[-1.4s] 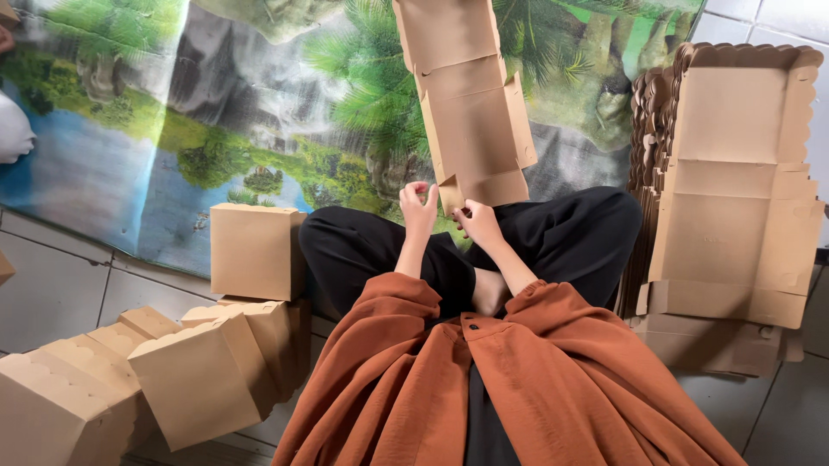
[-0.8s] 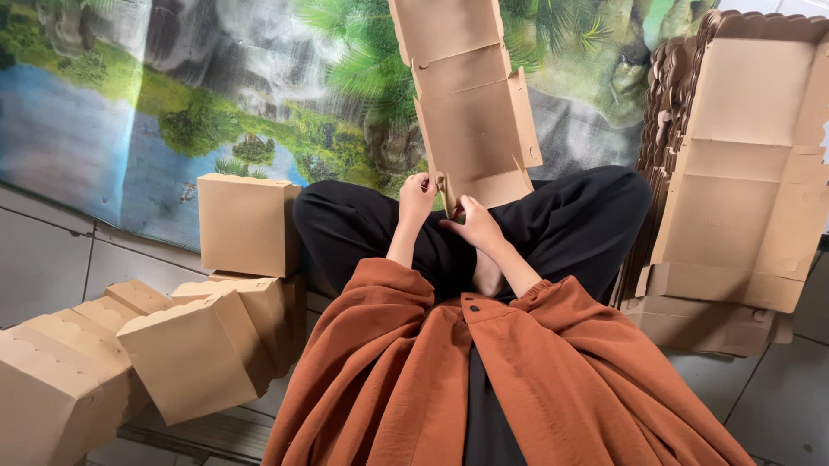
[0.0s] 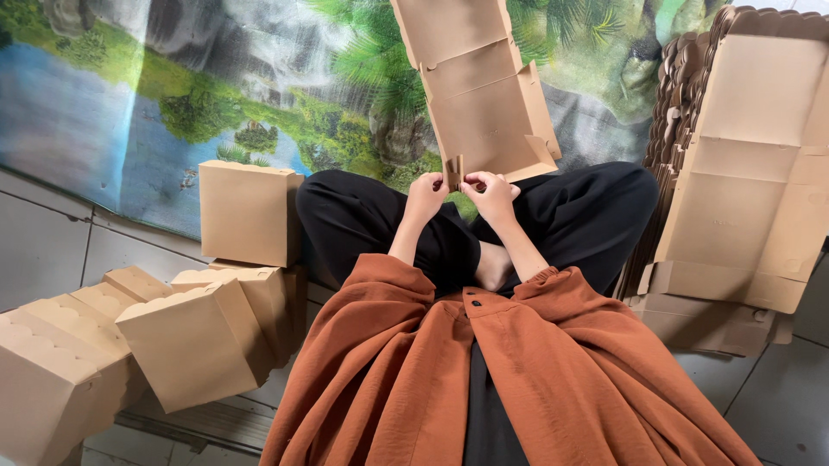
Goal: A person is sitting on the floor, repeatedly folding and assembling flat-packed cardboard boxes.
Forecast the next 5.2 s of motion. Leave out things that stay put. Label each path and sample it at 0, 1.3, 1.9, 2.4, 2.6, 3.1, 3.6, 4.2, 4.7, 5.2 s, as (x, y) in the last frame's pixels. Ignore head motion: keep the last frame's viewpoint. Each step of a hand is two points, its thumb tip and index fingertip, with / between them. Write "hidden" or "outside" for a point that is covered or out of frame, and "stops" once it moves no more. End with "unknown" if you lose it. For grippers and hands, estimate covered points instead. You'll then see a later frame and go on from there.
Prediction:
left hand: (446, 186)/(447, 183) (449, 183)/(444, 187) (454, 179)/(449, 183) (455, 182)/(449, 181) (457, 181)/(451, 180) (451, 180)/(451, 181) (463, 180)/(456, 182) (428, 173)/(420, 171) (438, 172)/(420, 157) (482, 184)/(469, 169)
right hand: (462, 184)/(466, 179) (457, 175)/(457, 172) (464, 176)/(462, 171) (460, 183)/(456, 170) (469, 185)/(461, 172) (461, 181)/(458, 173) (458, 184)/(459, 176) (547, 156)/(550, 144) (525, 161)/(529, 156) (506, 171)/(513, 163)

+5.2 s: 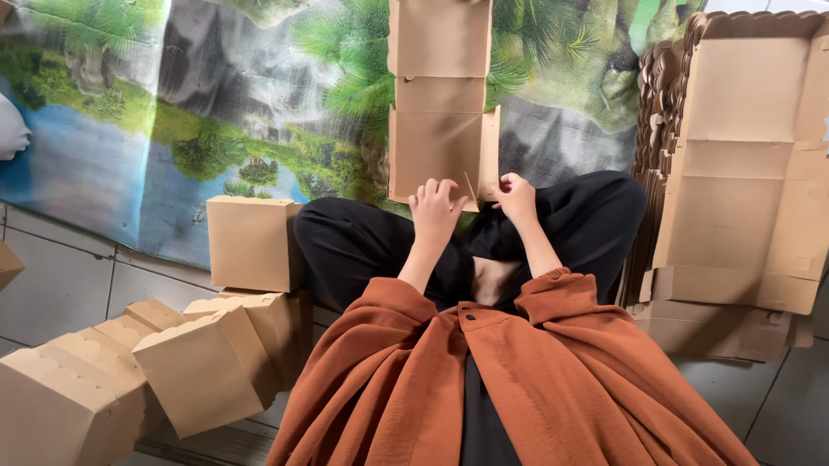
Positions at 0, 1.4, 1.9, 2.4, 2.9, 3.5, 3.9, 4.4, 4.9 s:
left hand: (467, 203)/(453, 189) (477, 194)/(475, 190) (481, 192)/(480, 189) (485, 194)/(481, 188) (468, 179)/(466, 172) (392, 135)/(387, 133) (396, 137)/(393, 135) (384, 133)/(386, 131) (386, 132)/(389, 129)
right hand: (492, 188)/(499, 180) (479, 188)/(491, 178) (481, 188)/(487, 179) (479, 181)/(489, 172) (499, 183)/(508, 180) (490, 150)/(511, 143) (387, 100)/(396, 94) (403, 122)/(402, 115) (398, 131)/(399, 125)

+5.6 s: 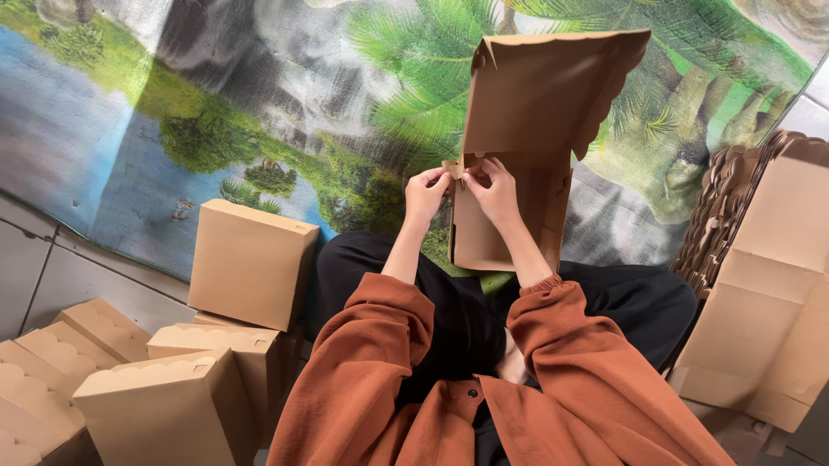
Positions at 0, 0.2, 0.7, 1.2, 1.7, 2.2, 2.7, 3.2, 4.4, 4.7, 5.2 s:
brown cardboard box with scalloped lid: (525, 150) (527, 152) (527, 153) (529, 158) (523, 155) (532, 151) (541, 148) (535, 149) (527, 155) (522, 173) (516, 180)
left hand: (450, 175)/(450, 170) (453, 176)/(452, 170) (457, 173)/(456, 170) (475, 182)/(455, 168) (474, 175)/(465, 183) (602, 176)/(557, 152) (579, 180)/(579, 175) (570, 181)/(566, 178) (572, 180)/(556, 174) (569, 179)/(557, 175) (559, 184)/(557, 182)
right hand: (464, 175)/(470, 172) (471, 167)/(468, 170) (467, 166)/(466, 162) (497, 192)/(493, 185) (617, 203)/(610, 198) (590, 187)/(586, 191) (595, 179)/(593, 188) (589, 183)/(587, 190) (584, 183)/(582, 191) (587, 184)/(584, 195) (579, 189)/(585, 196)

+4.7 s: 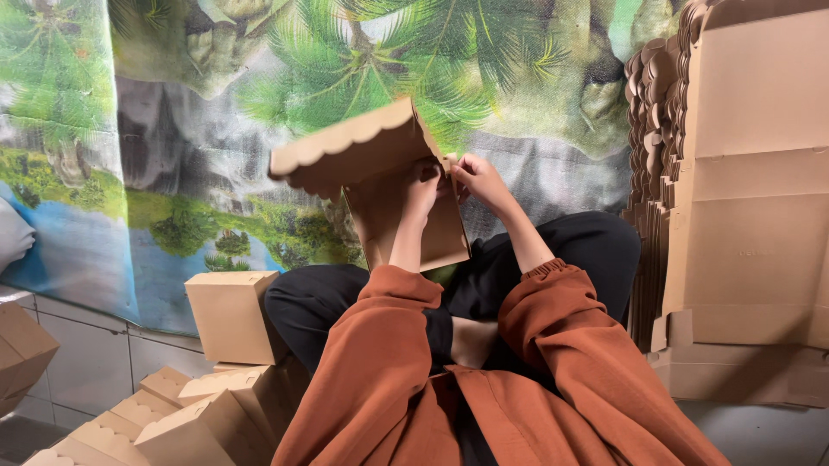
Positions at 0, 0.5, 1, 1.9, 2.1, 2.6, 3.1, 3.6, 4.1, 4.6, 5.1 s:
brown cardboard box with scalloped lid: (386, 179) (388, 185) (401, 190) (403, 233) (394, 245) (389, 256) (401, 273) (407, 276) (402, 277) (398, 282) (398, 273)
left hand: (439, 165)/(435, 162) (443, 170)/(443, 168) (394, 232)/(394, 225) (333, 308)/(319, 294) (346, 309)/(325, 288) (338, 305)/(335, 293) (367, 324)/(367, 329) (380, 331)/(377, 340) (377, 343)/(374, 354) (373, 342)/(372, 349) (376, 337)/(374, 341)
right hand: (449, 166)/(454, 177) (447, 173)/(456, 176) (449, 175)/(460, 177) (448, 213)/(441, 199) (474, 215)/(457, 189) (458, 308)/(453, 294) (413, 317)/(401, 289) (412, 320)/(427, 300) (409, 313)/(419, 311) (401, 324)/(406, 319) (407, 315)/(412, 312)

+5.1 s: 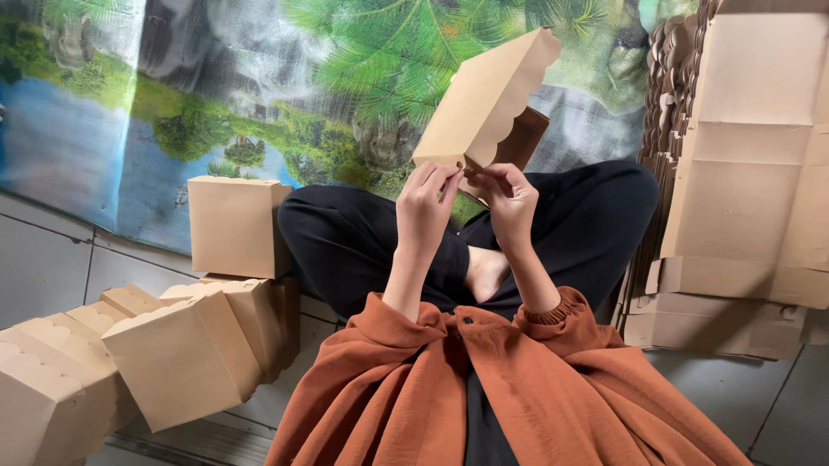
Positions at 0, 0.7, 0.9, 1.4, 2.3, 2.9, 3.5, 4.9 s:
brown cardboard box with scalloped lid: (488, 111) (485, 108) (487, 112) (484, 112) (479, 115) (471, 112) (442, 118) (424, 126)
left hand: (457, 172)/(456, 175) (459, 170)/(456, 174) (460, 172)/(457, 177) (458, 183)/(463, 196) (462, 179)/(462, 173) (455, 164)/(456, 161) (397, 170)/(389, 152) (453, 187)/(444, 188)
right hand: (477, 172)/(481, 172) (474, 171)/(475, 166) (472, 175)/(473, 172) (478, 171)/(480, 171) (470, 183)/(471, 185) (502, 174)/(501, 167) (540, 136)/(520, 137) (463, 178)/(464, 173)

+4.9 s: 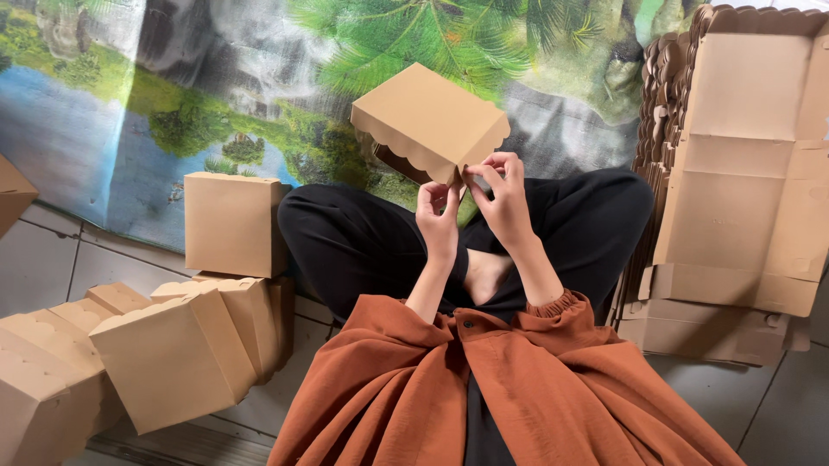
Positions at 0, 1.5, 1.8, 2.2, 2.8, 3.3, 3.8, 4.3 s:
left hand: (456, 186)/(447, 187) (469, 181)/(459, 181) (470, 178)/(460, 177) (476, 180)/(467, 178) (472, 179)/(464, 176) (456, 190)/(473, 168) (455, 200)/(449, 179) (434, 202)/(449, 187)
right hand: (467, 177)/(469, 172) (477, 166)/(483, 175) (480, 164)/(483, 166) (485, 161)/(489, 169) (481, 169)/(482, 168) (484, 162)/(485, 167) (472, 174)/(479, 170) (459, 184)/(465, 185)

